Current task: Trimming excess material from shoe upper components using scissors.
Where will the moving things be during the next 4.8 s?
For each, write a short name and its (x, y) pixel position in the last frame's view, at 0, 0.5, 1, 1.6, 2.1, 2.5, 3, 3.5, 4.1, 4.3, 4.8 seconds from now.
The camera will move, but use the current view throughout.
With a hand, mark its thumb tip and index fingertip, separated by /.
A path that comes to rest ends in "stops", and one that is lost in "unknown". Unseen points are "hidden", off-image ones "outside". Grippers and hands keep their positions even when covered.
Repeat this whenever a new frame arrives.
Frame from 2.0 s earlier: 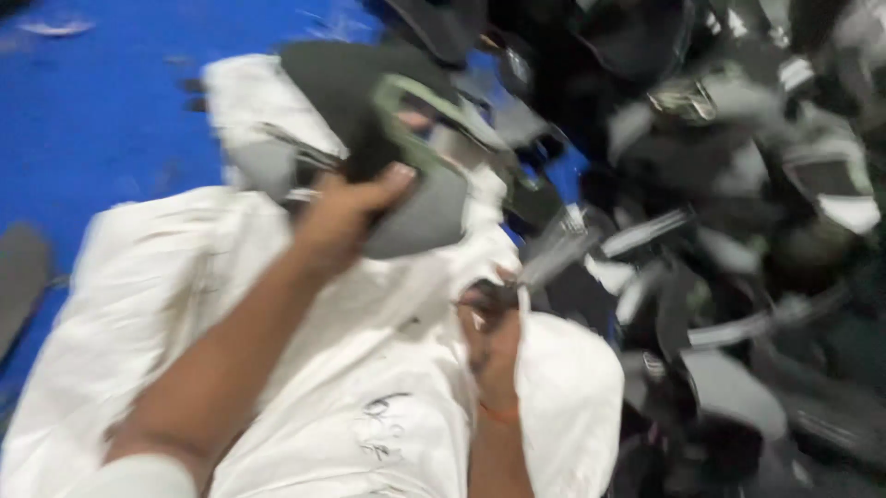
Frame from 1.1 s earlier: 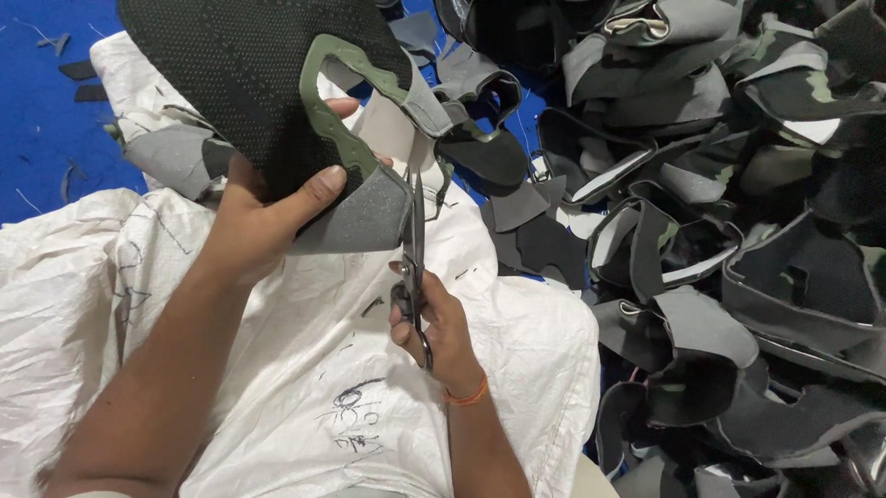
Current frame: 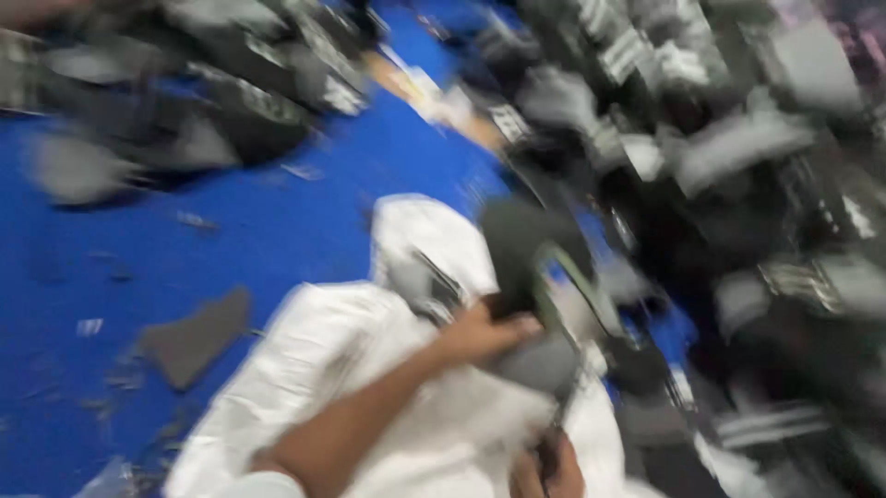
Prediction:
large metal scissors: (556, 422) hidden hidden (675, 472) (550, 439) (575, 461) (567, 464) (574, 473) (560, 473) (566, 469) (585, 476)
black and grey shoe upper: (543, 297) (644, 361) outside (562, 356) (538, 349) (560, 359) (583, 387) (569, 369) (544, 362) (545, 366) (540, 367)
left hand: (532, 329)/(525, 307) (551, 412)/(570, 393) (523, 465)/(597, 474) (556, 346)/(606, 337) (548, 338)/(563, 316) (541, 327)/(571, 320) (546, 339)/(590, 323) (550, 335)/(593, 320) (541, 339)/(578, 329) (544, 343)/(582, 336) (542, 342)/(574, 337)

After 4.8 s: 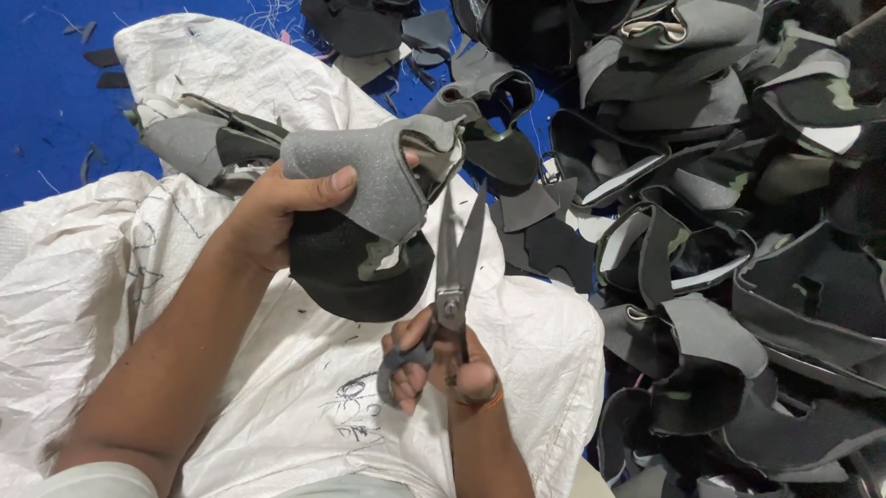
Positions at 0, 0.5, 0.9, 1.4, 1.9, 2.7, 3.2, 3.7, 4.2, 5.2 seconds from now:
large metal scissors: (450, 302) (499, 252) (566, 255) (579, 250) (544, 269) (580, 252) (572, 238) (458, 231) (385, 228) (510, 218)
black and grey shoe upper: (367, 210) (394, 165) (425, 212) (467, 257) (451, 250) (468, 242) (466, 238) (360, 219) (351, 209) (426, 178)
left hand: (352, 179)/(403, 160) (332, 247)/(367, 185) (352, 246)/(379, 220) (396, 178)/(387, 152) (405, 176)/(397, 215) (372, 164)/(373, 169) (377, 238)/(379, 229) (366, 163)/(364, 172) (353, 140)/(345, 165) (394, 200)/(396, 112)
right hand: (482, 372)/(408, 342) (477, 304)/(455, 268) (500, 264)/(528, 228) (505, 278)/(520, 238) (456, 290)/(493, 250) (516, 253)/(546, 231) (526, 241)/(538, 217) (474, 279)/(427, 248) (429, 248)/(376, 265) (461, 241)/(477, 203)

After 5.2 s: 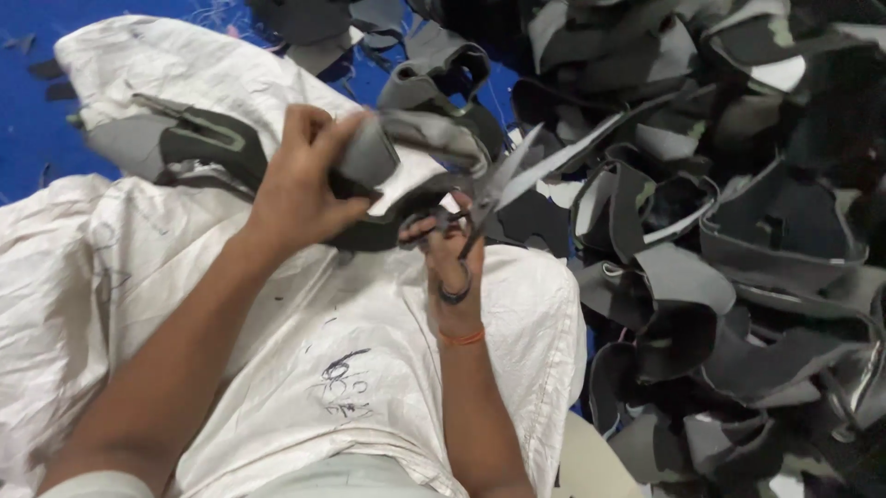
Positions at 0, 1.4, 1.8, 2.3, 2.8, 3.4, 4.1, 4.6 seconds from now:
large metal scissors: (483, 205) (639, 352) (412, 305) (402, 302) (402, 297) (406, 295) (449, 250) (479, 213)
black and grey shoe upper: (395, 173) (322, 149) (361, 185) (366, 200) (366, 197) (353, 178) (348, 165) outside
left hand: (365, 199)/(355, 110) (310, 158)/(329, 139) (329, 179)/(361, 162) (335, 184)/(374, 175) (338, 182)/(380, 175) (328, 167)/(361, 156) (344, 184)/(353, 156) outside
right hand: (437, 232)/(450, 193) (571, 428)/(617, 340) (484, 351)/(364, 343) (423, 361)/(367, 338) (421, 357)/(364, 327) (429, 364)/(368, 329) (428, 271)/(446, 238) (429, 242)/(445, 211)

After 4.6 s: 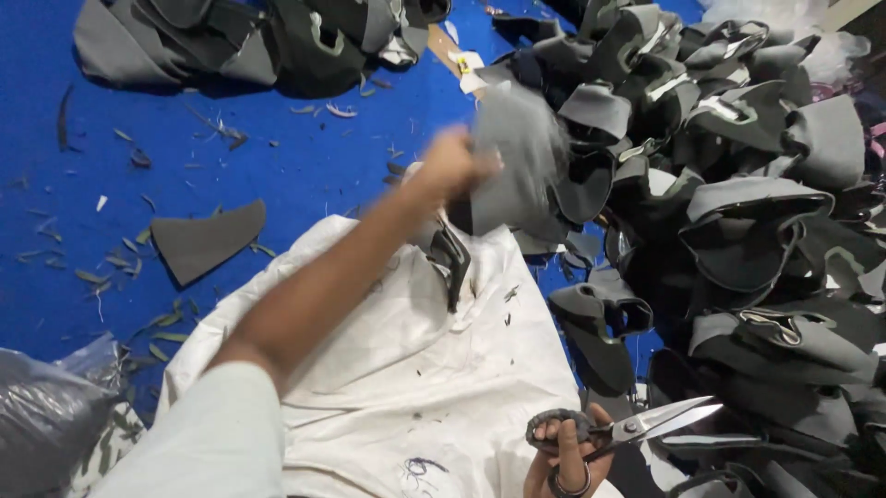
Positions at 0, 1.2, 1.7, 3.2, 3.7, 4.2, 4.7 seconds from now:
large metal scissors: (626, 429) (623, 442) (623, 455) (583, 413) (624, 430) (617, 429) (615, 428)
black and grey shoe upper: (443, 249) (446, 262) (557, 418) (519, 317) (549, 358) (539, 348) (534, 356)
left hand: (501, 163)/(491, 147) (441, 298)/(438, 263) (556, 403)/(560, 389) (532, 370)/(536, 364) (545, 342)/(542, 340) (536, 370)/(541, 356) (519, 259)/(510, 264)
right hand: (571, 420)/(594, 406) (582, 430)/(589, 419) (565, 442)/(582, 412) (531, 399)/(562, 395) (563, 407)/(589, 409) (554, 404)/(585, 409) (561, 405)/(586, 408)

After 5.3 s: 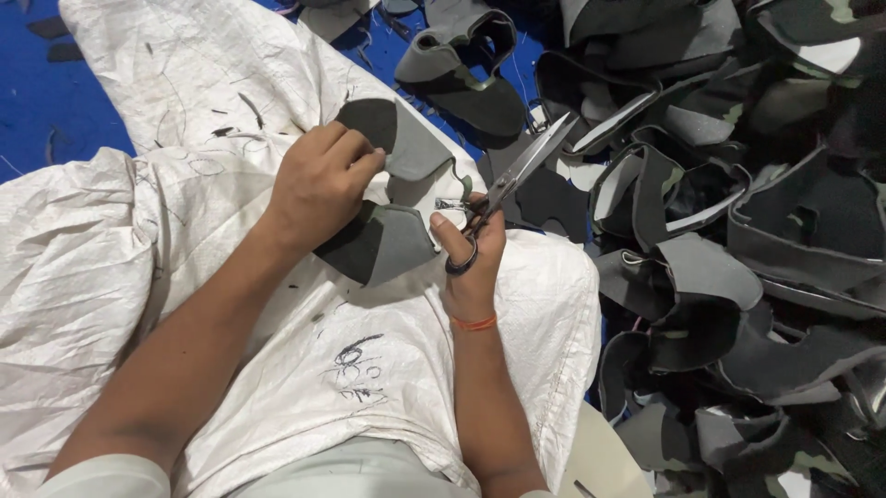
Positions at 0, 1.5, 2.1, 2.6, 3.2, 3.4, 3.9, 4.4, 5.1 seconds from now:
large metal scissors: (498, 191) (433, 213) (384, 274) (398, 264) (454, 269) (510, 206) (450, 168) (523, 146) (539, 142)
black and grey shoe upper: (388, 191) (331, 219) (333, 203) (343, 206) (353, 212) (405, 179) (408, 198) (460, 216) (438, 146)
left hand: (371, 164)/(378, 160) (387, 241)/(393, 231) (365, 183)/(363, 188) (307, 127)/(309, 126) (356, 159)/(356, 151) (365, 153)/(366, 143) (419, 208)/(392, 199) (416, 191)/(422, 178) (395, 130)/(404, 130)
right hand: (438, 218)/(462, 195) (418, 228)/(430, 202) (425, 298)/(368, 300) (383, 295)/(380, 291) (407, 299)/(432, 264) (462, 223)/(482, 183) (408, 201)/(442, 165) (478, 265)/(432, 207) (469, 191)/(491, 142)

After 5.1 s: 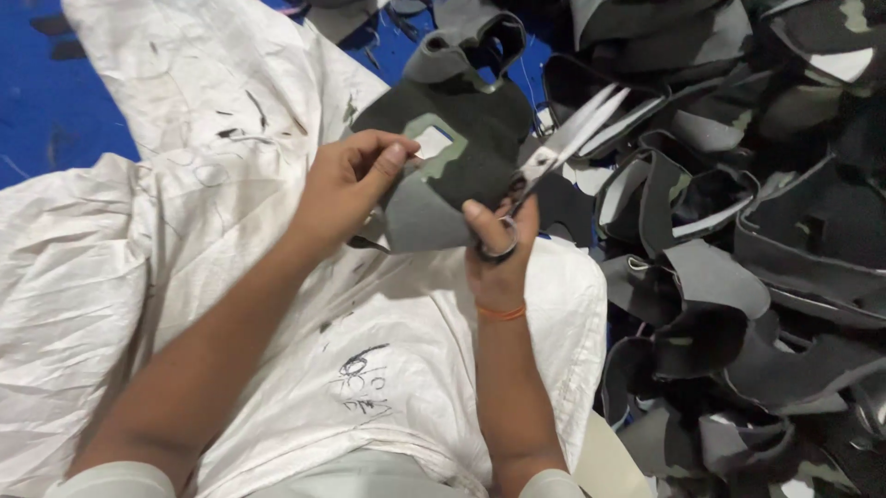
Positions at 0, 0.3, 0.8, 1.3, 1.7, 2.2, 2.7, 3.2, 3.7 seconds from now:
large metal scissors: (540, 162) (582, 181) (558, 188) (370, 224) (360, 230) (505, 190) (591, 160) (549, 166) (407, 253)
black and grey shoe upper: (440, 166) (462, 162) (456, 146) (334, 74) (360, 98) (381, 141) (441, 211) (334, 53) (307, 48)
left hand: (397, 149)/(406, 147) (421, 240)/(441, 167) (422, 192)/(425, 198) (295, 108)/(301, 103) (298, 111)/(301, 106) (354, 151)/(360, 147) (315, 92)/(278, 70) (341, 129)/(338, 92) (304, 140)/(298, 60)
right hand: (471, 210)/(492, 160) (500, 231)/(524, 172) (471, 235)/(505, 178) (400, 307)/(341, 252) (422, 277)/(337, 269) (437, 211)/(465, 169) (539, 205)/(547, 164) (493, 206)/(506, 166) (473, 292)/(381, 306)

